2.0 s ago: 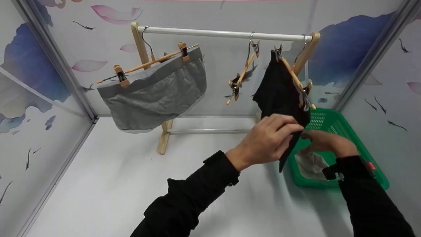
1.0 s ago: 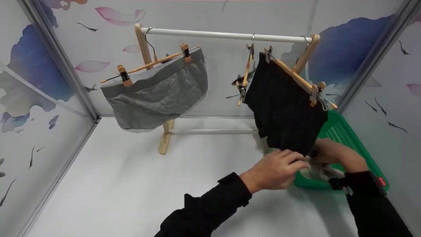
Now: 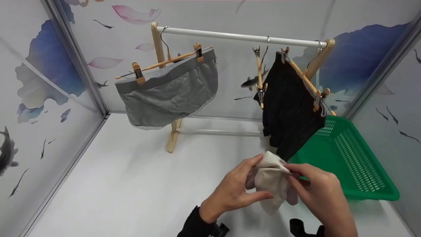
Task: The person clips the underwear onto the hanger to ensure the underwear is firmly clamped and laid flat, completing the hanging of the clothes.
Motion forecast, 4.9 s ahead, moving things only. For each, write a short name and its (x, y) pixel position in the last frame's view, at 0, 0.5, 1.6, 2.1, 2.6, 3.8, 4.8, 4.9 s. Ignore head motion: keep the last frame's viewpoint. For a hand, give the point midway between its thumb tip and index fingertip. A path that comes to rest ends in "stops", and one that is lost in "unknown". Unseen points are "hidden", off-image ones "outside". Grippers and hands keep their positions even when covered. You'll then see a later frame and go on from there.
pink underwear with cream waistband: (272, 181) (256, 173) (232, 160) (226, 157) (229, 158) (234, 173) (223, 178) (223, 178)
left hand: (270, 175) (252, 167) (225, 153) (217, 148) (221, 150) (215, 168) (187, 169) (188, 165)
right hand: (289, 171) (270, 158) (251, 153) (246, 158) (247, 152) (251, 153) (266, 176) (265, 170)

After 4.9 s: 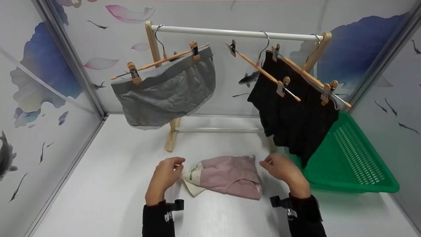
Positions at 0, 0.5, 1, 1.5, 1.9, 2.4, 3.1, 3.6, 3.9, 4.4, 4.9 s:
pink underwear with cream waistband: (224, 176) (226, 176) (227, 180) (227, 166) (232, 154) (225, 175) (226, 178) (232, 171) (235, 171) (239, 168) (244, 168)
left hand: (188, 164) (206, 164) (211, 172) (209, 151) (207, 144) (226, 157) (233, 159) (222, 154) (219, 157) (222, 162) (221, 165)
right hand: (265, 167) (254, 164) (251, 172) (254, 149) (262, 140) (241, 157) (236, 166) (245, 154) (255, 146) (264, 137) (273, 134)

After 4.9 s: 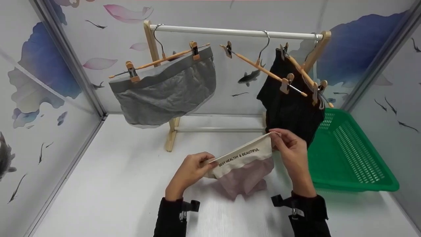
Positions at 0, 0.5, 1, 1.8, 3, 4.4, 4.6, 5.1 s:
pink underwear with cream waistband: (243, 168) (245, 165) (238, 159) (236, 165) (226, 184) stops
left hand: (221, 164) (211, 162) (195, 145) (183, 144) (198, 157) (195, 172) (195, 165) (195, 159)
right hand: (273, 133) (278, 132) (286, 131) (294, 136) (261, 155) (261, 158) (262, 159) (264, 160)

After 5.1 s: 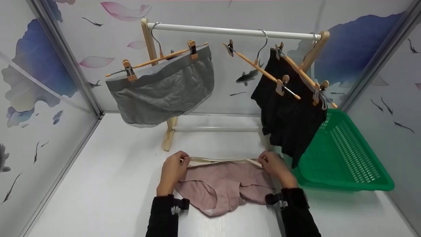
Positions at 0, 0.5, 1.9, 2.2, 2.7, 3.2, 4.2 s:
left hand: (193, 158) (193, 147) (207, 176) (210, 176) (216, 177) (215, 179) (229, 174)
right hand: (262, 160) (252, 155) (242, 176) (241, 173) (241, 176) (241, 179) (249, 154)

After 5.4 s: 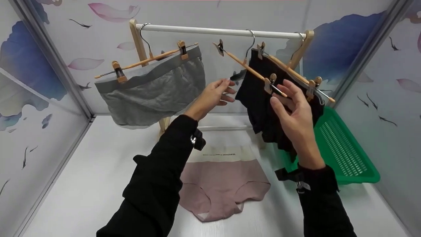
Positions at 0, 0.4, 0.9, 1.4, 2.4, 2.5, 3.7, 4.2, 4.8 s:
wooden clip hanger: (246, 67) (246, 66) (246, 66) (248, 61) (230, 91) (230, 92) (224, 118) (222, 128) (218, 138)
left hand: (236, 84) (241, 68) (246, 66) (249, 61) (234, 91) (233, 93) (186, 112) (192, 128) (193, 138)
right hand: (281, 91) (279, 85) (276, 85) (275, 85) (260, 105) (260, 106) (255, 119) (250, 124) (245, 132)

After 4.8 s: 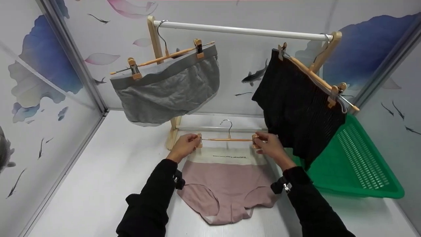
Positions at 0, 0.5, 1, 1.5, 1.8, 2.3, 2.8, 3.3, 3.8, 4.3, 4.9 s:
pink underwear with cream waistband: (227, 184) (227, 184) (227, 184) (227, 184) (227, 184) (227, 184) (218, 180) (219, 181) stops
left hand: (204, 139) (204, 144) (205, 145) (203, 147) (202, 147) (198, 147) (198, 149) (201, 148) (200, 144) (196, 143) (202, 148)
right hand: (258, 136) (257, 142) (257, 144) (254, 148) (252, 145) (216, 143) (206, 141) (205, 144) (203, 139) (203, 138) (204, 135)

